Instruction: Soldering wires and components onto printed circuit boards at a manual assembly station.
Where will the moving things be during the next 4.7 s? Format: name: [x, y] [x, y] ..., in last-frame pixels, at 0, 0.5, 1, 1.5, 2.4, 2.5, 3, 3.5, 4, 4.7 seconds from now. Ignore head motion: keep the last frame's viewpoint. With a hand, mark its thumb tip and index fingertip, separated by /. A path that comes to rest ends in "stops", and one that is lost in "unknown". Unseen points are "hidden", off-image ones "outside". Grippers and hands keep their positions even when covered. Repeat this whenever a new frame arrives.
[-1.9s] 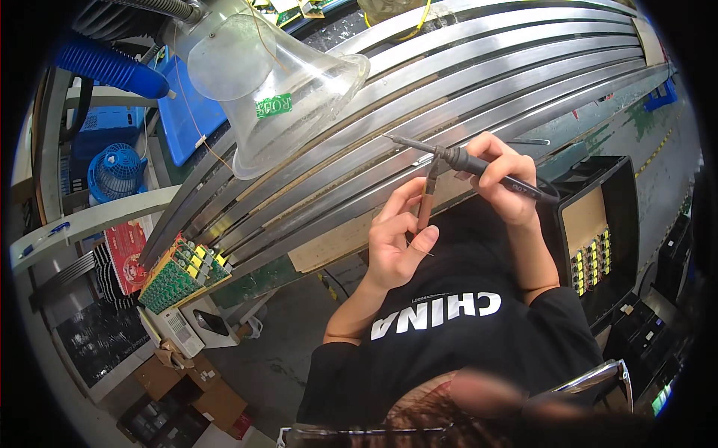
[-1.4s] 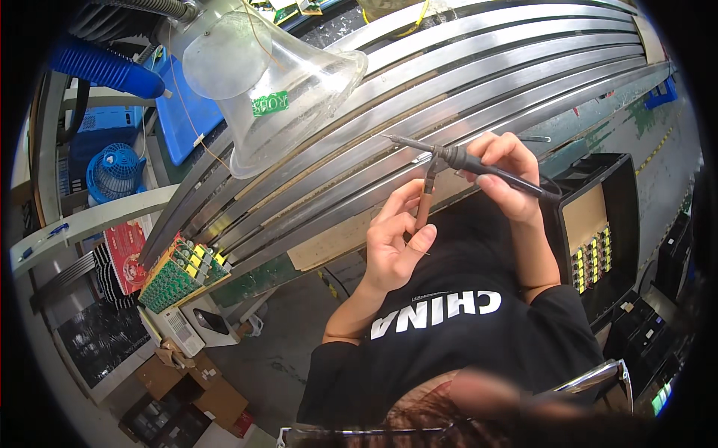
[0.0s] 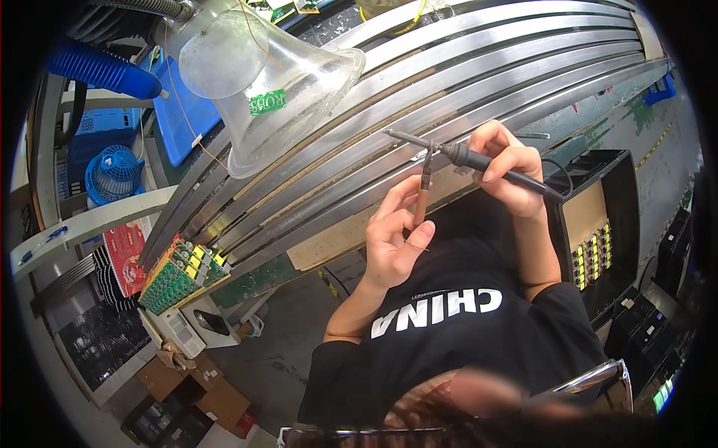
black soldering iron: [480, 162] [501, 153] [568, 135] [633, 101] [645, 76] [624, 83] [499, 131] [497, 130] [496, 128] [488, 130]
red and yellow handled cutting pliers: [424, 190] [406, 183] [391, 177] [377, 178] [358, 183] [365, 186] [375, 193] stops
metal soldering iron sleeve with nut: [412, 139] [388, 137] [366, 137] [351, 138] [331, 149] [339, 150] [352, 157] stops
left hand: [432, 231]/[415, 243] [416, 225]/[405, 240] [391, 221]/[399, 180] [378, 216]/[389, 218] [362, 224]/[368, 183] [365, 227]/[370, 189] [377, 233]/[392, 214] [380, 236]/[381, 248] [382, 235]/[382, 249] unknown
right hand: [480, 184]/[483, 171] [516, 155]/[502, 143] [585, 132]/[571, 124] [641, 93]/[630, 93] [641, 57]/[633, 66] [629, 70]/[614, 70] [506, 124]/[492, 122] [504, 121]/[490, 120] [506, 118]/[491, 117] [496, 119]/[481, 122]

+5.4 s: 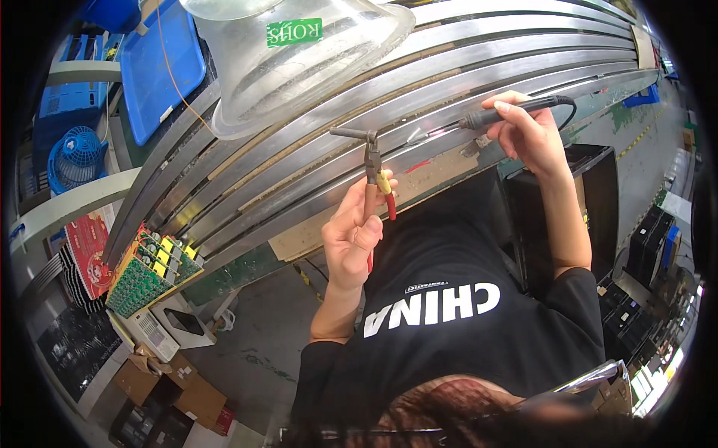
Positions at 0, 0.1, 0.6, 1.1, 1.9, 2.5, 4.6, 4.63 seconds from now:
black soldering iron: [491, 116] [491, 119] [456, 140] [467, 127] [489, 144] [469, 167] [490, 141] [492, 140]
red and yellow handled cutting pliers: [372, 180] [371, 181] [361, 190] [364, 186] [400, 175] [410, 182] [421, 177] [421, 176]
metal soldering iron sleeve with nut: [347, 134] [346, 135] [335, 146] [337, 141] [381, 124] [414, 134] [426, 107] [428, 105]
right hand: [501, 106]/[484, 104] [497, 110]/[481, 106] [458, 142]/[445, 131] [475, 121]/[456, 116] [500, 152]/[487, 127] [477, 177]/[469, 176] [482, 155]/[489, 130] [483, 155]/[491, 131]

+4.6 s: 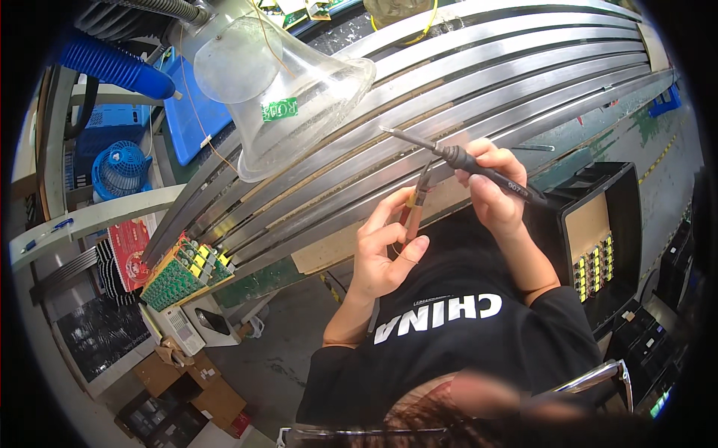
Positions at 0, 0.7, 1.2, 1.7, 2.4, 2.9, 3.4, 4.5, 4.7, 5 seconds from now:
black soldering iron: [478, 169] [478, 175] [477, 177] [480, 177] [482, 177] [486, 167] [482, 177] [484, 177] [489, 170] [495, 168]
red and yellow handled cutting pliers: [416, 204] [418, 202] [422, 203] hidden hidden [430, 203] hidden [429, 200] stops
metal soldering iron sleeve with nut: [417, 141] [415, 163] [418, 159] [422, 154] [426, 152] [427, 157] [427, 152] [427, 153] [431, 158] [439, 138]
right hand: [471, 184]/[476, 161] [473, 191]/[475, 171] [475, 196]/[475, 176] [475, 197]/[480, 184] [477, 196]/[485, 185] [486, 189]/[493, 166] [481, 200]/[489, 177] [488, 196]/[482, 173] [492, 187]/[486, 162] [494, 196]/[495, 182]

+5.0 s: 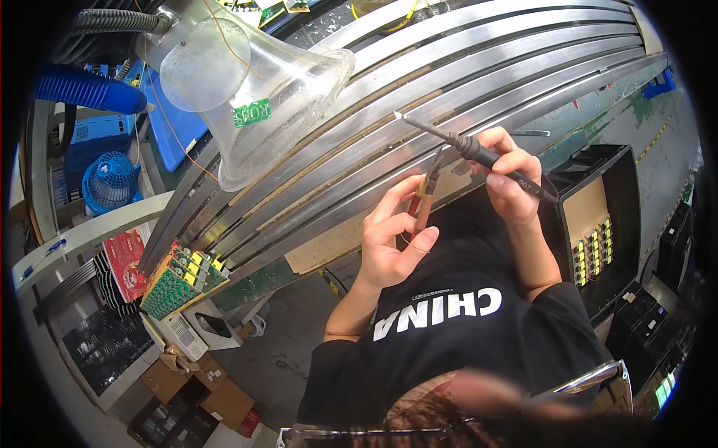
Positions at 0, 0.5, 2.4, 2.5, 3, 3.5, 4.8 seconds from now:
black soldering iron: [489, 158] [480, 169] [479, 171] [479, 169] [490, 158] [483, 155] [460, 173]
red and yellow handled cutting pliers: [425, 194] [424, 194] hidden [425, 194] [427, 193] [428, 191] [385, 192]
metal soldering iron sleeve with nut: [430, 129] [420, 142] [422, 141] [422, 144] [433, 136] [425, 144] [415, 123]
right hand: [489, 186]/[490, 173] [479, 193]/[479, 182] [480, 193]/[484, 193] [482, 189]/[483, 183] [502, 166]/[498, 151] [496, 162]/[486, 147] [456, 185]/[454, 163]

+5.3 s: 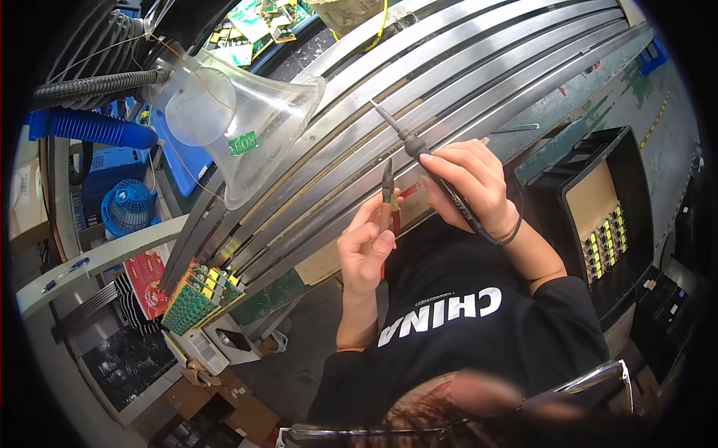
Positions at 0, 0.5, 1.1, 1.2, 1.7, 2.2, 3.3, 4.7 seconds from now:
black soldering iron: [434, 170] [474, 162] [473, 169] [471, 172] [469, 180] [457, 177] [460, 181] [452, 183]
red and yellow handled cutting pliers: [388, 202] [390, 191] [386, 193] [388, 193] [385, 194] [406, 202] [417, 213] [407, 212]
metal soldering iron sleeve with nut: [393, 123] [413, 140] [412, 153] [410, 157] [408, 163] [399, 151] [403, 166] [395, 165]
left hand: [396, 237]/[387, 252] [398, 229]/[391, 247] [399, 227]/[398, 240] [400, 227]/[399, 240] [399, 226]/[395, 241] [413, 246]/[402, 258] [422, 248]/[409, 261] [412, 248]/[394, 260]
right hand: [436, 180]/[427, 159] [485, 177]/[469, 148] [487, 184]/[468, 154] [483, 188]/[463, 160] [474, 198]/[459, 173] [466, 202]/[448, 176] [486, 204]/[454, 189] [459, 209]/[444, 190]

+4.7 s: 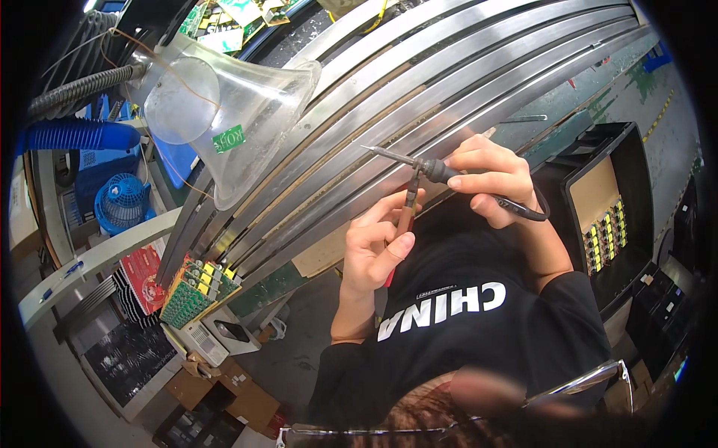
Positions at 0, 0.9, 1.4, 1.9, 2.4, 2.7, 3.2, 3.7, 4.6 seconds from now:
black soldering iron: [457, 178] [475, 205] [479, 178] [475, 175] [465, 178] [461, 182] [506, 137] [516, 91] [482, 3]
red and yellow handled cutting pliers: [408, 206] [440, 227] [437, 212] [434, 210] [423, 207] [420, 206] [398, 211] [219, 93] [204, 71]
metal soldering iron sleeve with nut: [396, 157] [424, 189] [421, 170] [415, 172] [405, 168] [403, 162] [454, 111] [459, 68] [433, 0]
left hand: [413, 244]/[394, 256] [437, 257]/[446, 260] [446, 238]/[435, 250] [443, 232]/[436, 243] [436, 235]/[431, 243] [426, 234]/[421, 246] [387, 255]/[390, 257] [196, 175]/[226, 200] [186, 142]/[195, 165]
right hand: [463, 206]/[448, 185] [493, 221]/[468, 221] [515, 153]/[479, 185] [505, 144]/[478, 175] [489, 172]/[472, 179] [455, 202]/[459, 184] [505, 155]/[503, 130] [526, 101]/[513, 76] outside

